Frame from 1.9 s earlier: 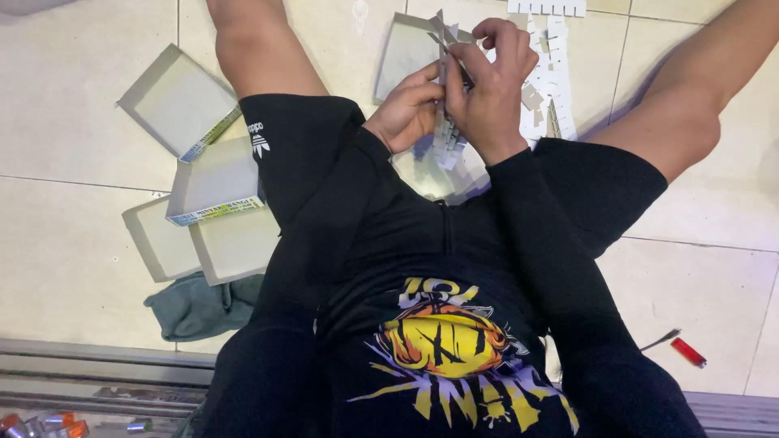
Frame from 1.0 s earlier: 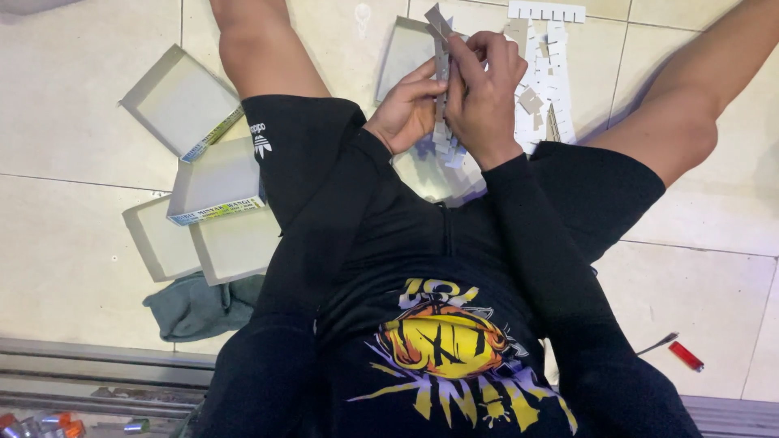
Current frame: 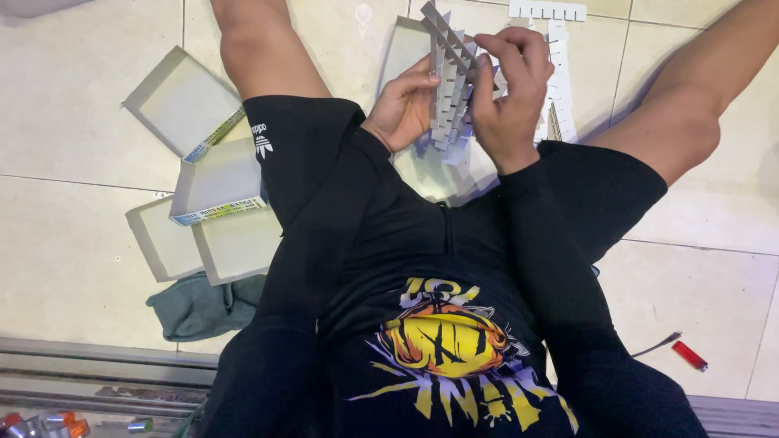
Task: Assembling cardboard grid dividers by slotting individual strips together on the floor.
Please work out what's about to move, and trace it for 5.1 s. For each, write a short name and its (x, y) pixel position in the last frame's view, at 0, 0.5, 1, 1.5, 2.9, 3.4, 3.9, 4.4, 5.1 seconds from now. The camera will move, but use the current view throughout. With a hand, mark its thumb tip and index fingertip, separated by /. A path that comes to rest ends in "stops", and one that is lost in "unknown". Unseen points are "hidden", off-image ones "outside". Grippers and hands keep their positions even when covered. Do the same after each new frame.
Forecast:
slotted cardboard grid divider: (450, 79) (457, 79) (453, 80) (453, 82) (454, 82) (455, 84) (439, 82) (443, 79) (455, 104)
left hand: (440, 77)/(460, 50) (456, 90)/(460, 49) (455, 88)/(459, 46) (447, 86)/(455, 51) (447, 83)/(455, 47) (447, 85)/(457, 46) (447, 71)/(464, 47) (449, 64)/(471, 41) (468, 101)/(477, 77)
right hand: (487, 57)/(479, 40) (477, 81)/(475, 77) (471, 81)/(470, 79) (471, 82)/(475, 85) (482, 92)/(475, 87) (491, 88)/(496, 58) (455, 93)/(448, 78) (465, 89)/(474, 58) (448, 79)/(470, 30)

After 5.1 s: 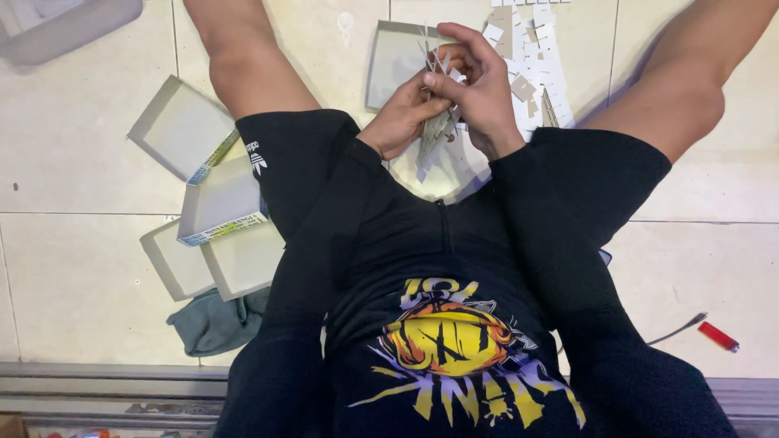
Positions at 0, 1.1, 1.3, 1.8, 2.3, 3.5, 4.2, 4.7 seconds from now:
slotted cardboard grid divider: (436, 103) (436, 102) (431, 104) (442, 87) (445, 89) (441, 84) (436, 95) (434, 92)
left hand: (449, 98)/(456, 74) (450, 101)/(456, 78) (446, 88)/(452, 78) (456, 98)/(445, 79) (443, 115)/(443, 96) (441, 86)/(454, 103) (429, 71)/(457, 105) (432, 72)/(453, 98)
right hand: (424, 80)/(439, 30) (425, 51)/(429, 19) (439, 48)/(454, 14) (444, 70)/(448, 53) (441, 64)/(454, 49) (470, 45)/(471, 17) (463, 50)/(471, 45) (451, 63)/(479, 26)

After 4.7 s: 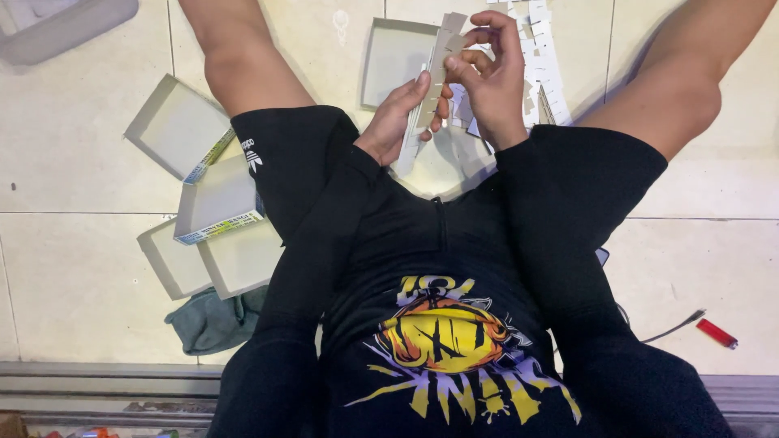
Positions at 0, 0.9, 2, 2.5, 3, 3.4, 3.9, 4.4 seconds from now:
slotted cardboard grid divider: (430, 90) (433, 83) (433, 82) (435, 76) (425, 89) (429, 88) (439, 85) (395, 68)
left hand: (428, 70)/(449, 96) (431, 75)/(434, 86) (435, 80)/(448, 89) (425, 72)/(436, 94) (424, 72)/(435, 86) (437, 84)/(444, 91) (440, 89)/(444, 99) (407, 65)/(421, 61)
right hand: (447, 61)/(474, 24) (447, 61)/(447, 62) (441, 59)/(459, 13) (429, 61)/(458, 6) (424, 60)/outside (428, 61)/(446, 9) (451, 51)/outside (404, 95)/(403, 75)

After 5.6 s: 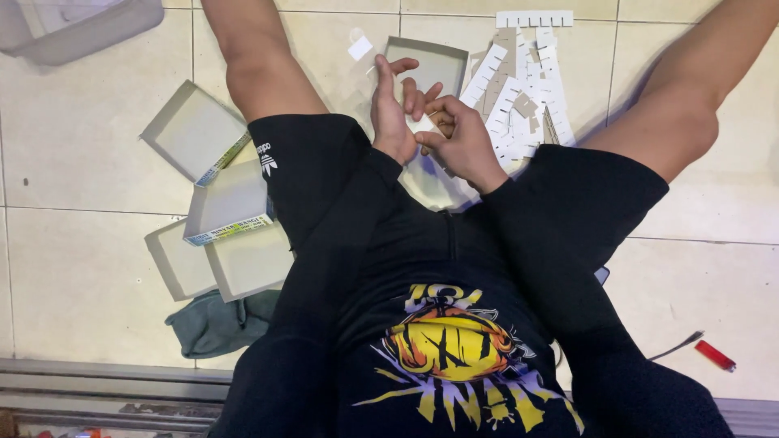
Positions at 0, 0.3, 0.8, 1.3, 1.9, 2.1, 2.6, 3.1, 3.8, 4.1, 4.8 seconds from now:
slotted cardboard grid divider: (404, 103) (403, 102) (412, 89) (413, 86) (423, 107) (423, 110) (430, 105) (436, 106) (439, 109) (436, 104) (431, 104)
left hand: (377, 56)/(417, 65) (370, 60)/(413, 58) (400, 59)/(419, 62) (401, 57)/(407, 53) (377, 42)/(403, 51) (382, 41)/(399, 58) (387, 46)/(411, 33) (437, 79)/(417, 34) (447, 95)/(412, 27) (442, 90)/(406, 29) (434, 81)/(405, 29)
right hand: (414, 137)/(421, 115) (416, 136)/(416, 107) (420, 121)/(418, 109) (418, 130)/(424, 91) (435, 159)/(436, 126) (430, 162)/(438, 118) (440, 152)/(450, 103) (433, 151)/(458, 99) (435, 144)/(463, 100) (432, 136)/(459, 90) (428, 134)/(457, 88)

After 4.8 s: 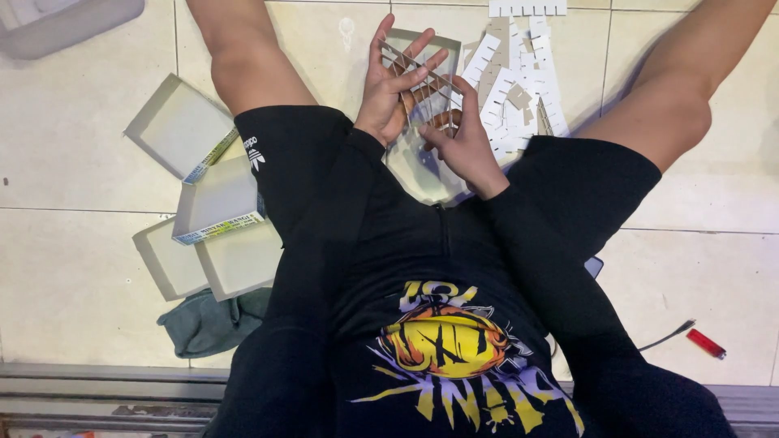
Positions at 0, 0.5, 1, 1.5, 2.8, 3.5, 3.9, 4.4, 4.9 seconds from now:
slotted cardboard grid divider: (424, 95) (421, 90) (399, 98) (386, 93) (404, 99) (409, 94) (413, 108) (414, 106) (417, 102)
left hand: (426, 71)/(395, 16) (420, 73)/(398, 10) (398, 42)/(381, 28) (385, 46)/(385, 56) (399, 50)/(386, 59) (386, 47)/(394, 39) (382, 54)/(393, 49) (378, 64)/(379, 50) (382, 74)/(384, 63)
right hand: (420, 126)/(449, 77) (419, 124)/(449, 71) (399, 140)/(403, 94) (420, 99)/(398, 105) (428, 119)/(453, 109) (417, 122)/(428, 120) (430, 147)/(434, 134) (437, 166)/(450, 142) (451, 153)/(447, 155)

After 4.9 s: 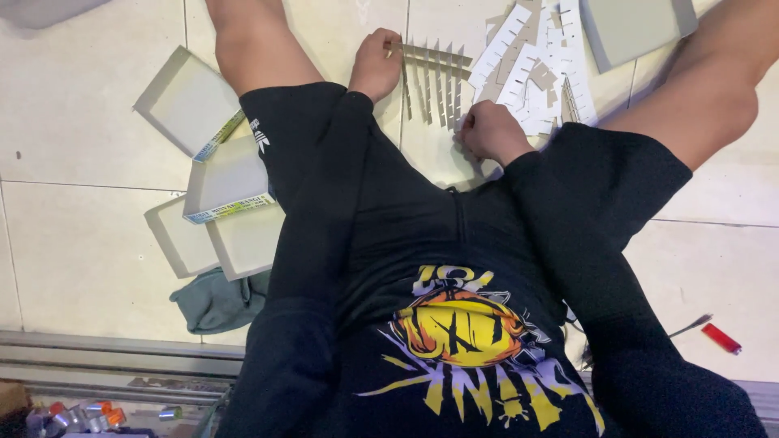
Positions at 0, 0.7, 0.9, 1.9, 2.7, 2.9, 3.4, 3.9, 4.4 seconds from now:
single slotted cardboard strip: (516, 82) (516, 82) (516, 84) (440, 65) (428, 56) stops
left hand: (397, 50)/(400, 38) (396, 57)/(391, 35) (391, 59)/(387, 36) (429, 65)/(435, 43) (394, 64)/(401, 61) stops
right hand: (468, 135)/(463, 138) (513, 89)/(528, 95) (494, 93)/(528, 78) (476, 70)/(479, 81) (475, 69)/(459, 63) stops

